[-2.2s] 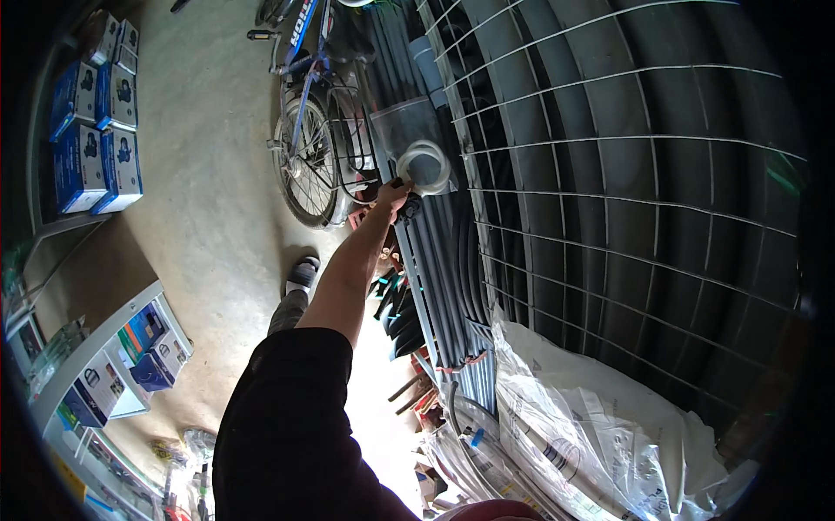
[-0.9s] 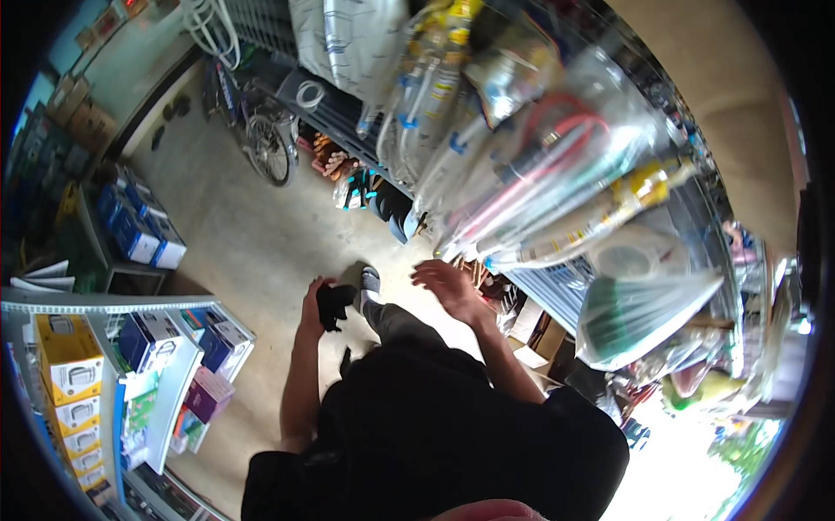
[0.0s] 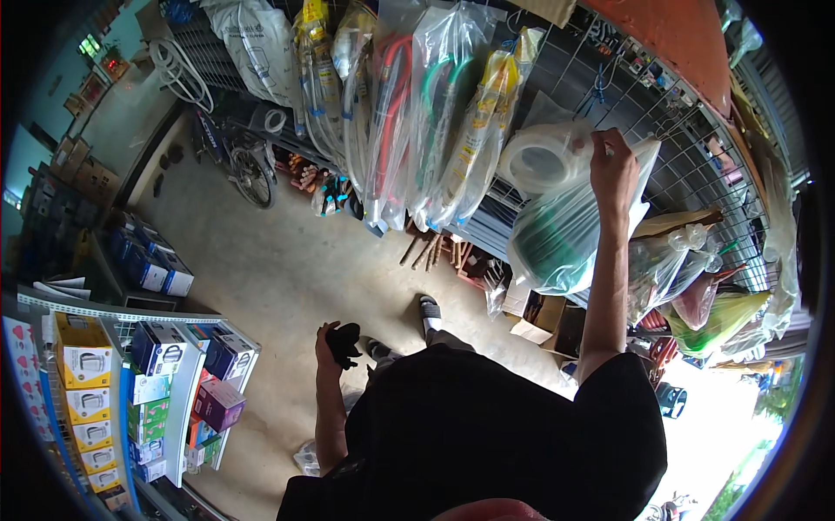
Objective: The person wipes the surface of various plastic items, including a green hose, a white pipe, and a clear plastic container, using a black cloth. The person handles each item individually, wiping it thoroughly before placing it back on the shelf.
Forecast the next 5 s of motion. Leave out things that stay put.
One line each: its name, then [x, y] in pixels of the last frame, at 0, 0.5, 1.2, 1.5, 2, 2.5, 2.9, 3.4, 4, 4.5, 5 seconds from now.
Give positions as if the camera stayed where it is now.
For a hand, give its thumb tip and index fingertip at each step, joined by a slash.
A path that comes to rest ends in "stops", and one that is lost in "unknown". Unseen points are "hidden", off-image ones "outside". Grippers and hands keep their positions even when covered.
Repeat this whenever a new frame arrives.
black cloth: [343, 344] [397, 266] [575, 105] [577, 83] [437, 116] [241, 144] [232, 161] [218, 147] [196, 148] [206, 131] [186, 134]
bunch of bagged white hose coils with blue tie: [543, 159] [544, 157] [561, 163] [558, 151] [469, 208] [298, 218] [253, 218] [253, 224] [252, 200] [234, 201] [223, 190]
left hand: [325, 323]/[341, 322] [403, 243]/[404, 242] [585, 103]/[579, 94] [597, 74]/[583, 70] [472, 97]/[454, 94] [235, 93]/[251, 95] [231, 178]/[241, 142] [209, 180]/[218, 151] [187, 173]/[198, 147] [196, 156]/[206, 136] [175, 152]/[186, 136]
right hand: [598, 135]/[600, 137] [596, 117]/[598, 114] [606, 100]/[604, 95] [616, 100]/[611, 97] [501, 249]/[524, 156] [305, 239]/[293, 185] [281, 184]/[259, 177] [264, 169]/[244, 176] [278, 158]/[247, 155] [242, 156]/[234, 152] [223, 150]/[226, 146]

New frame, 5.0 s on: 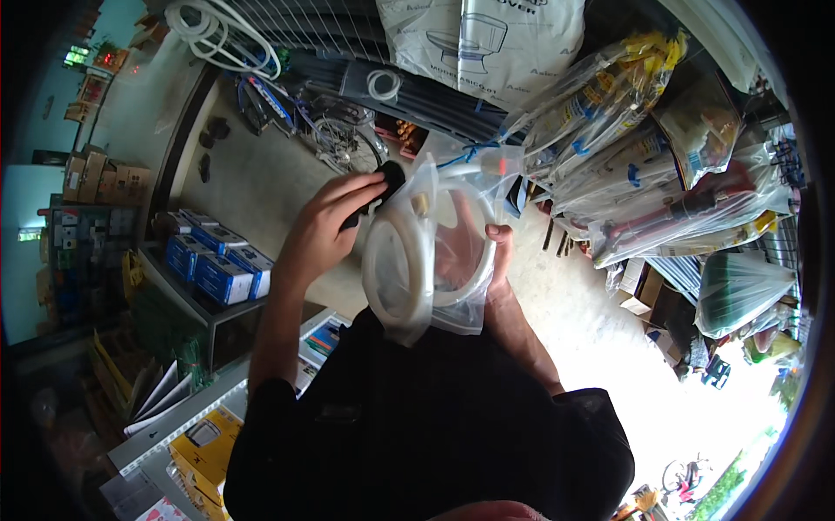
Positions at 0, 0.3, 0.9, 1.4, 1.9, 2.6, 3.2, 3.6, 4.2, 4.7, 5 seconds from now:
black cloth: [381, 185] [396, 234] [317, 247] [354, 196] [423, 243] [351, 204] [393, 257] [413, 252] [465, 251] [449, 232] [397, 184]
bunch of bagged white hose coils with blue tie: [433, 247] [449, 249] [403, 262] [434, 241] [425, 275] [403, 275] [423, 236] [455, 214] [460, 194] [447, 191] [431, 219]
left hand: [361, 222]/[389, 195] [419, 273]/[410, 225] [315, 225]/[362, 186] [387, 189]/[373, 177] [415, 267]/[429, 231] [320, 249]/[338, 201] [361, 281]/[378, 246] [375, 291]/[395, 247] [420, 274]/[457, 241] [437, 278]/[471, 252] [380, 208]/[409, 165]
right hand: [496, 230]/[444, 189] [489, 236]/[451, 198] [502, 214]/[475, 187] [459, 226]/[454, 213] [426, 256]/[421, 233] [419, 268]/[405, 240] [447, 238]/[443, 209] [486, 201]/[487, 172] [487, 182]/[490, 158] [482, 186]/[485, 162] [469, 201]/[465, 173]

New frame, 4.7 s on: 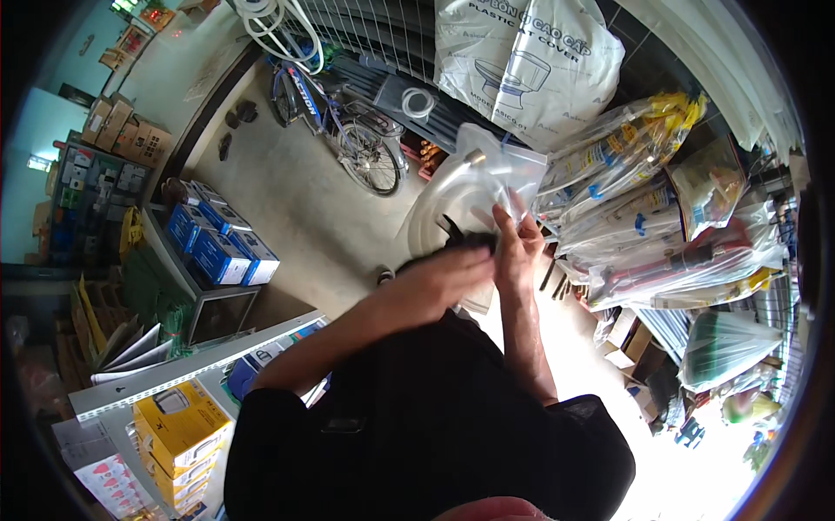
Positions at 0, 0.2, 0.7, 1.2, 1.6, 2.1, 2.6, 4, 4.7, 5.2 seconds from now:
black cloth: [467, 245] [430, 190] [425, 287] [443, 251] [418, 256] [355, 207] [450, 247] [450, 265] [436, 240] [406, 246]
bunch of bagged white hose coils with blue tie: [470, 208] [451, 231] [497, 210] [474, 177] [462, 191] [460, 268] [454, 284] [445, 276] [468, 234] [481, 222]
left hand: [446, 286]/[484, 267] [408, 209]/[446, 174] [395, 274]/[415, 248] [475, 269]/[451, 188] [449, 250]/[438, 201] [371, 171]/[378, 175] [457, 254]/[478, 209] [442, 272]/[458, 227] [436, 290]/[462, 252] [406, 270]/[422, 230]
right hand: [503, 210]/[509, 189] [490, 220]/[491, 195] [539, 200]/[543, 179] [459, 213]/[489, 176] [454, 232]/[490, 180] [501, 246]/[489, 210] [488, 276]/[481, 217] [472, 275]/[473, 213] [499, 230]/[509, 180] [514, 223]/[504, 184]

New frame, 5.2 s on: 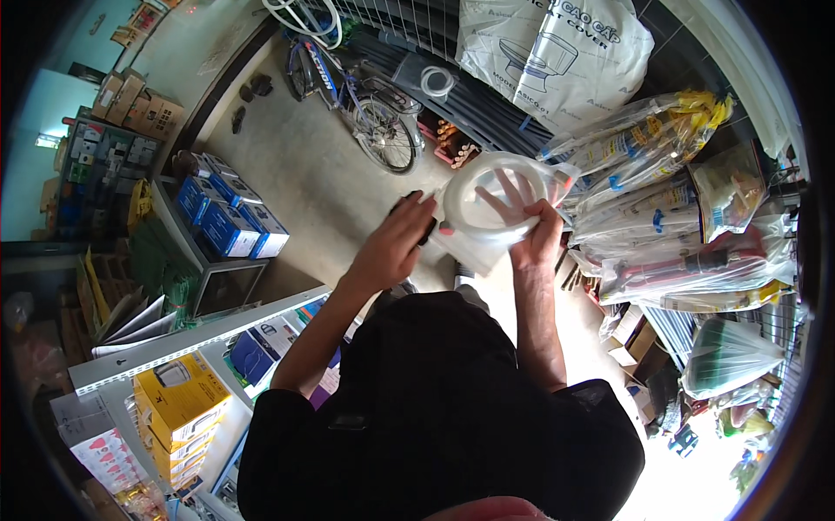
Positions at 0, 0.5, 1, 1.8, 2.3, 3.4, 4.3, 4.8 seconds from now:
black cloth: [420, 224] [425, 229] [434, 270] [485, 204] hidden [451, 258] [391, 212] [384, 166]
bunch of bagged white hose coils with blue tie: [498, 203] [495, 196] [495, 219] [473, 249] [479, 222] [481, 233] [469, 225] [425, 168]
left hand: [419, 248]/[438, 208] [452, 225]/[460, 201] [444, 222]/[452, 220] [501, 209]/[526, 175] [485, 268]/[521, 248] [443, 264]/[479, 237] [387, 216]/[401, 199] [415, 142]/[416, 153]
right hand: [532, 206]/[523, 166] [538, 190]/[536, 169] [562, 227]/[527, 180] [555, 206]/[503, 172] [554, 201]/[519, 174] [556, 206]/[508, 169] [514, 195]/[485, 165] [423, 193]/[420, 166]

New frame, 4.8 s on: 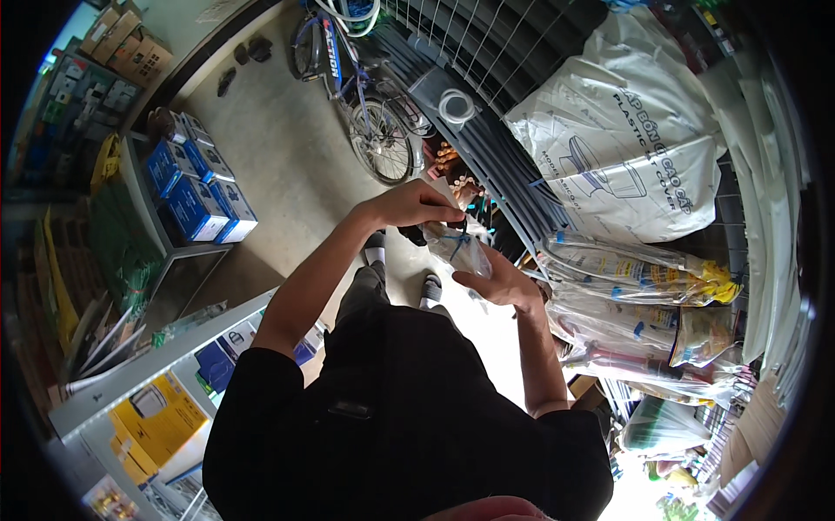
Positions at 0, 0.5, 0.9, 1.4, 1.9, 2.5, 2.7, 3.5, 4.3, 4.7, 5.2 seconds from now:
black cloth: [414, 233] [402, 194] [379, 197] [379, 260] [444, 406] [509, 475] [529, 483] [653, 440] [721, 382] [679, 422] [601, 350]
bunch of bagged white hose coils with blue tie: [459, 250] [424, 246] [385, 252] [399, 269] [458, 353] [480, 449] [501, 456] [621, 437] [675, 390] [669, 412] [669, 412]
left hand: [456, 220]/[449, 226] [415, 212]/[418, 207] [394, 214]/[383, 216] [393, 271]/[381, 263] [460, 399]/[444, 399] [511, 469]/[508, 472] [529, 476]/[528, 479] [657, 455]/[661, 452] [717, 410]/[720, 401] [677, 438]/[679, 432] [553, 382]/[557, 375]
right hand: [455, 281]/[452, 243] [416, 254]/[412, 224] [397, 263]/[391, 234] [420, 314]/[402, 286] [475, 391]/[485, 380] [514, 464]/[516, 460] [535, 471]/[538, 468] [663, 449]/[666, 448] [719, 409]/[722, 405] [698, 446]/[704, 438] [566, 372]/[540, 360]

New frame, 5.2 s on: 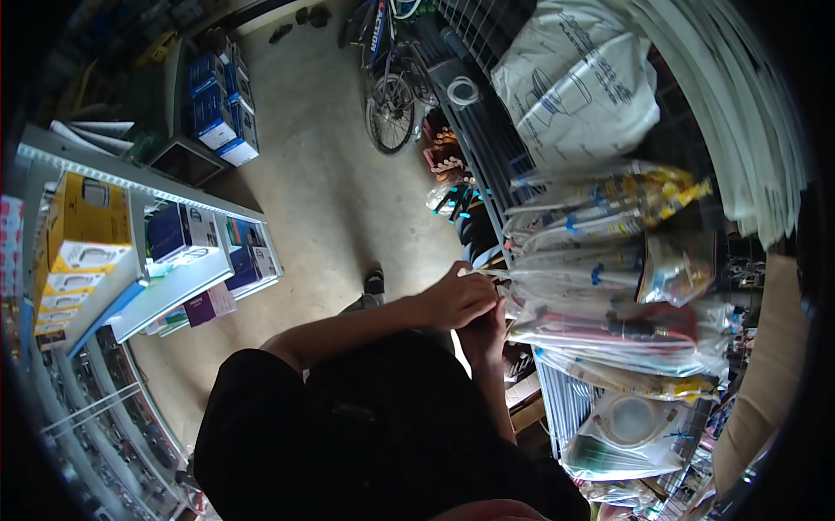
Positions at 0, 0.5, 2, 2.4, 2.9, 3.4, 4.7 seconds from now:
black cloth: [552, 297] [441, 177] [479, 118] [479, 118] [479, 118] hidden hidden
single white hose coil in clear bag: [462, 91] [462, 91] [445, 75] [419, 86] [453, 221] [544, 389] [633, 434]
left hand: [490, 305]/[496, 304] [438, 177]/[437, 149] [431, 80]/[433, 77] [399, 89]/[408, 85] [434, 213]/[438, 208] [578, 374]/[591, 375] [700, 437]/[701, 436]
right hand: [507, 298]/[478, 281] [458, 159]/[446, 170] [417, 170]/[420, 175] [415, 110]/[433, 86] [437, 225]/[443, 216] [578, 384]/[589, 378] [693, 450]/[696, 449]

